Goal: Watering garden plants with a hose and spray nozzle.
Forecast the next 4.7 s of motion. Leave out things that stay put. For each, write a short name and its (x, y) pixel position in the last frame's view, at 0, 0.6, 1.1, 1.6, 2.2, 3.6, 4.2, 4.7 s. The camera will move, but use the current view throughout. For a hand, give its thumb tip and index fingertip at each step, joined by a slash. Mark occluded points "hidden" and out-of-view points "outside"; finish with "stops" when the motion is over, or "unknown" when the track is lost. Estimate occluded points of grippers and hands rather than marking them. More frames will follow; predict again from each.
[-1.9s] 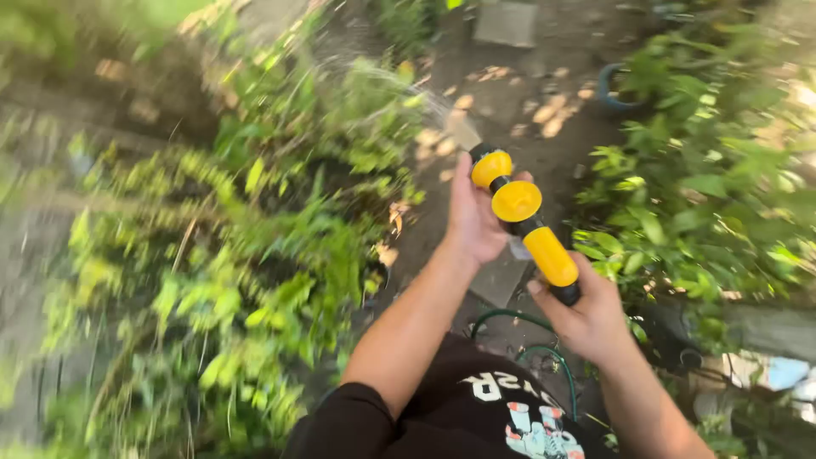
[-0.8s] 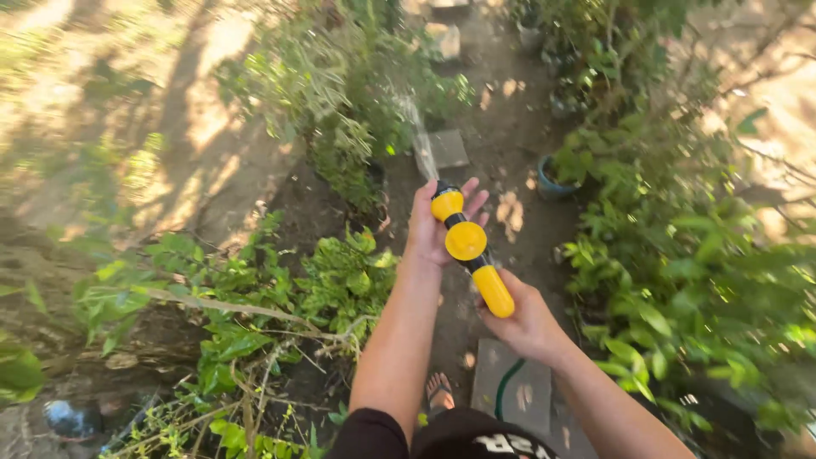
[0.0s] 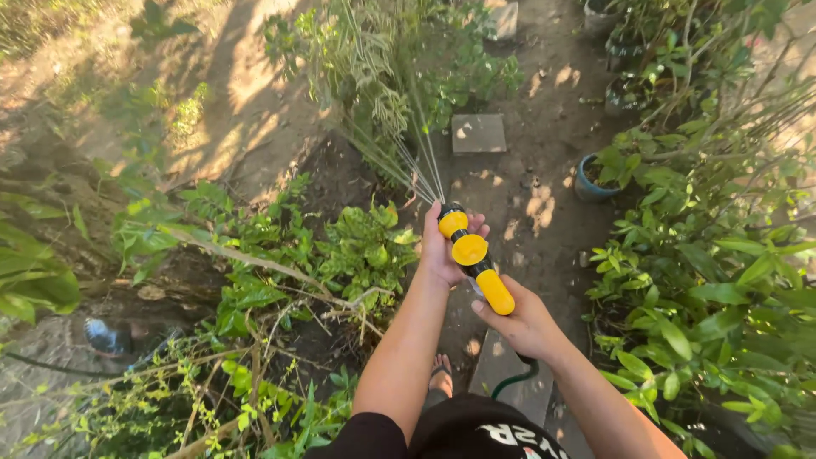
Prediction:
yellow and black spray nozzle: (472, 255) (470, 250) (446, 225) (455, 226) (462, 189) (457, 190) (459, 190) (497, 175)
green garden hose: (513, 380) (504, 376) (492, 360) (493, 350) (491, 341) (489, 329) (475, 329) (487, 316)
left hand: (435, 202)/(468, 217) (435, 187)/(465, 202) (417, 155)/(437, 172) (417, 162)/(453, 171) (421, 123)/(460, 134) (412, 121)/(448, 129) (413, 104)/(464, 118) (473, 140)/(493, 133)
right hand: (477, 308)/(483, 298) (487, 310)/(492, 295) (466, 280)/(465, 256) (470, 280)/(477, 265) (469, 248)/(482, 237) (478, 253)/(475, 232) (476, 254)/(476, 235) (496, 237)/(504, 225)

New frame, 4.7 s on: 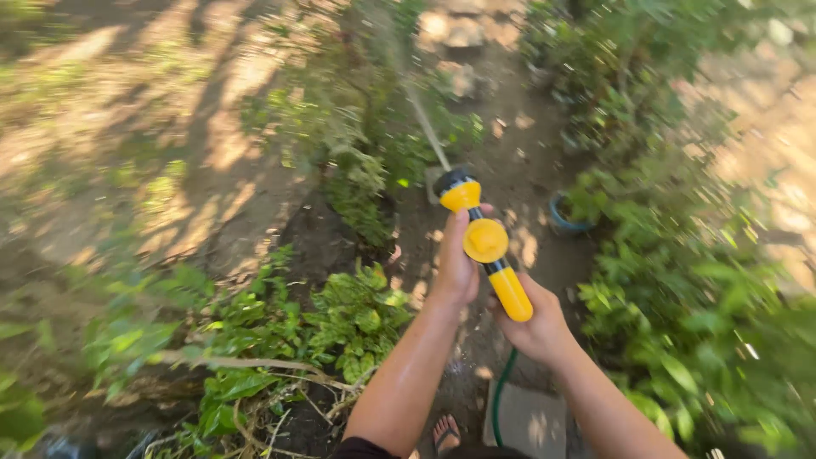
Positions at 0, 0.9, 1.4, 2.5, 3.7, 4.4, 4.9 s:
yellow and black spray nozzle: (486, 244) (701, 277) (652, 80) (598, 121) (565, 142) (566, 155) (574, 164)
green garden hose: (498, 391) (620, 406) (609, 226) (596, 184) (542, 176) (570, 198) (569, 214)
left hand: (458, 213)/(475, 203) (618, 271)/(639, 275) (585, 115)/(604, 123) (575, 126)/(587, 134) (549, 143)/(558, 153) (552, 154)/(561, 169) (559, 162)/(570, 176)
right hand: (494, 305)/(500, 292) (667, 326)/(681, 325) (629, 124)/(643, 120) (594, 139)/(604, 135) (553, 152)/(563, 148) (551, 163)/(561, 162) (555, 173)/(566, 172)

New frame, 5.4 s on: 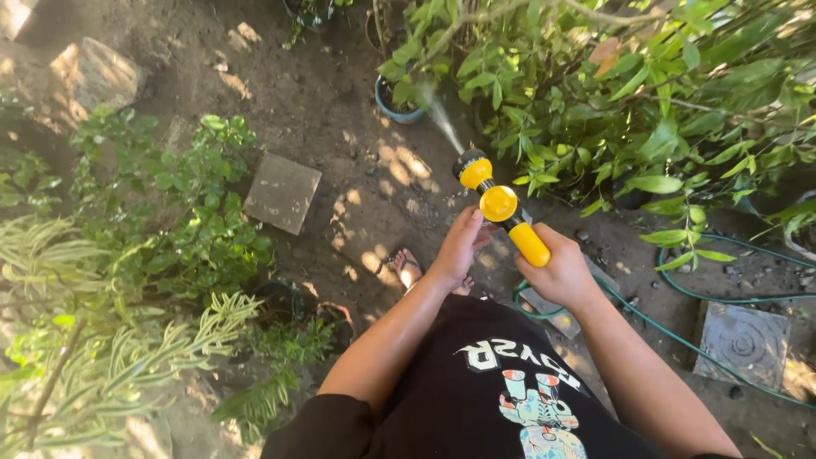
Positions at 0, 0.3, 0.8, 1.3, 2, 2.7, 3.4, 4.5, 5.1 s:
yellow and black spray nozzle: (500, 205) (497, 225) (507, 235) (498, 239) (484, 166) (468, 203) (523, 275) (543, 294) (597, 251)
green garden hose: (657, 326) (671, 325) (677, 317) (663, 310) (624, 240) (594, 265) (632, 320) (633, 330) (674, 304)
left hand: (475, 213)/(490, 208) (474, 234)/(486, 226) (484, 241)/(495, 236) (503, 255)/(490, 233) (477, 175)/(478, 165) (459, 211)/(467, 204) (512, 278)/(518, 266) (536, 299)/(534, 286) (537, 192)/(546, 216)
right hand: (518, 255)/(525, 242) (522, 275)/(529, 262) (531, 282)/(540, 272) (520, 289)/(530, 274) (484, 226)/(498, 203) (458, 257)/(476, 237) (495, 324)/(514, 315) (503, 341)/(531, 332) (552, 308)/(577, 300)

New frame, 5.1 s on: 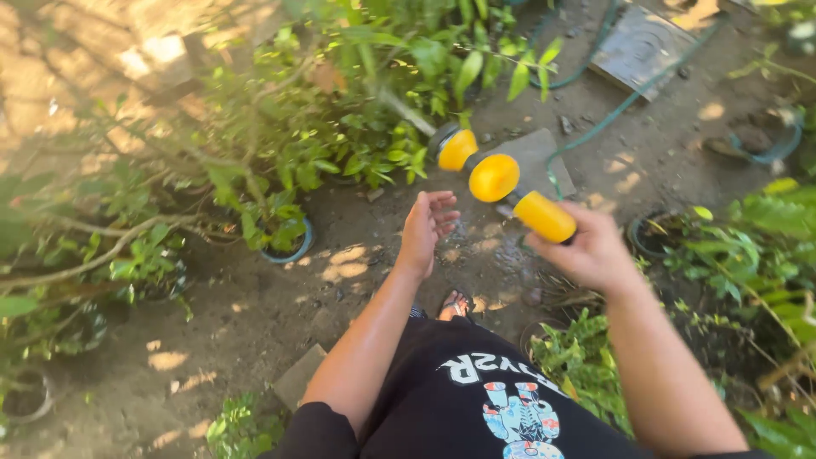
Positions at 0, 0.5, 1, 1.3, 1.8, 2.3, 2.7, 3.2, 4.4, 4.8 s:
yellow and black spray nozzle: (497, 180) (448, 45) outside outside outside (154, 80) outside outside outside (245, 17)
green garden hose: (574, 143) (509, 163) (441, 55) (436, 57) (445, 78) (398, 171) (442, 111) (494, 85) (514, 20) (420, 130)
left hand: (422, 195)/(448, 194) (343, 128)/(348, 125) (241, 118)/(241, 111) (237, 132)/(235, 126) (271, 170)/(271, 166) (231, 188)/(234, 181) (191, 106)/(201, 91) (240, 51)/(250, 40) (277, 48)/(285, 39) (262, 112)/(271, 100)
right hand: (530, 243)/(534, 217) (525, 89)/(513, 55) outside outside outside (252, 105)/(236, 74) (275, 95)/(275, 47) (297, 65)/(303, 13) (318, 27)/outside (323, 74)/(315, 35)

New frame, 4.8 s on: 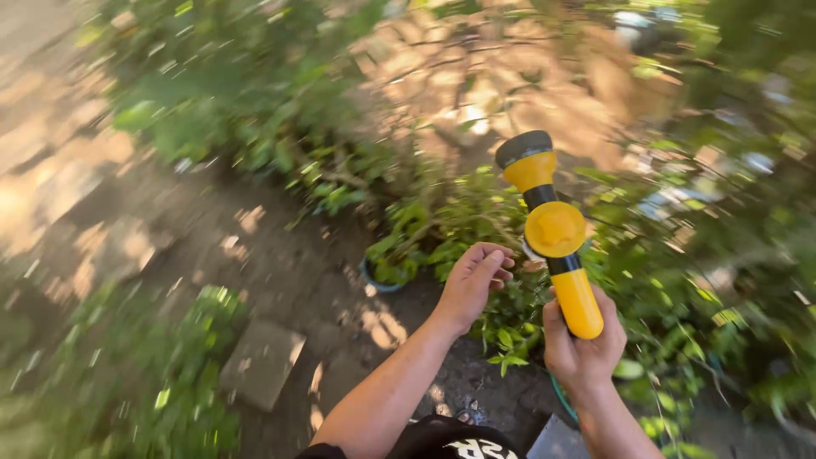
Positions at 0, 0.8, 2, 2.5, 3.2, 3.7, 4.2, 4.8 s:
yellow and black spray nozzle: (556, 235) (341, 296) (357, 208) (384, 192) (329, 245) (200, 379) (157, 419) (242, 415)
green garden hose: (561, 398) (345, 344) hidden hidden (455, 378) (387, 450) outside (383, 433)
left hand: (495, 257)/(507, 257) (262, 242)/(333, 251) (275, 143)/(342, 146) (312, 115)/(366, 123) (222, 196)/(290, 181) (53, 417)/(112, 372) (4, 449)/(75, 390) (120, 451)/(171, 415)
right hand: (553, 300)/(576, 282) (372, 366)/(382, 328) (383, 276)/(379, 252) (402, 265)/(403, 245) (362, 312)/(360, 293) (300, 421)/(273, 406) outside/(230, 449) (302, 428)/(294, 417)

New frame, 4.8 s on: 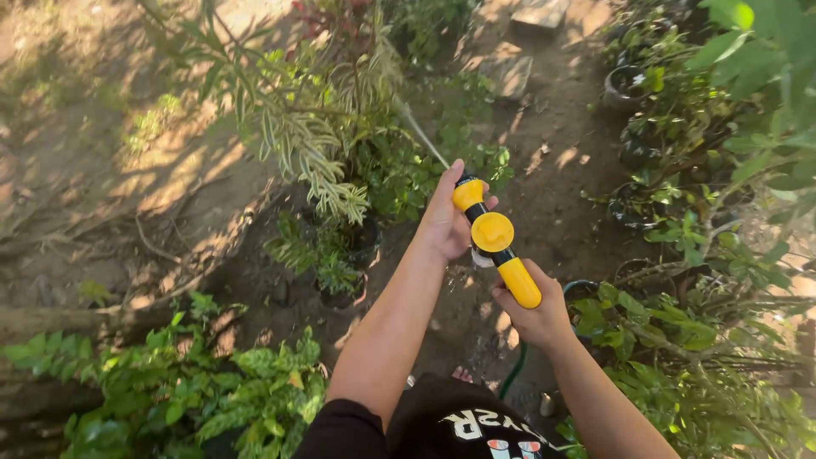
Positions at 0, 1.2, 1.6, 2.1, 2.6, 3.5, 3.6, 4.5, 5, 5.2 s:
yellow and black spray nozzle: (493, 237) (421, 298) (433, 277) (480, 221) (418, 165) (518, 73) (533, 49) outside outside outside
green garden hose: (514, 370) (455, 379) (441, 359) (480, 327) (442, 284) (496, 182) (514, 161) outside outside outside
left hand: (456, 163)/(476, 183) (379, 261)/(405, 269) (390, 227)/(419, 228) (425, 159)/(469, 161) (399, 108)/(426, 126) (511, 9)/(532, 41) outside/(549, 17) outside outside outside
right hand: (496, 291)/(502, 281) (441, 340)/(438, 331) (448, 323)/(448, 311) (485, 277)/(487, 266) (418, 211)/(426, 197) (500, 116)/(506, 108) (515, 88)/(523, 82) outside outside outside

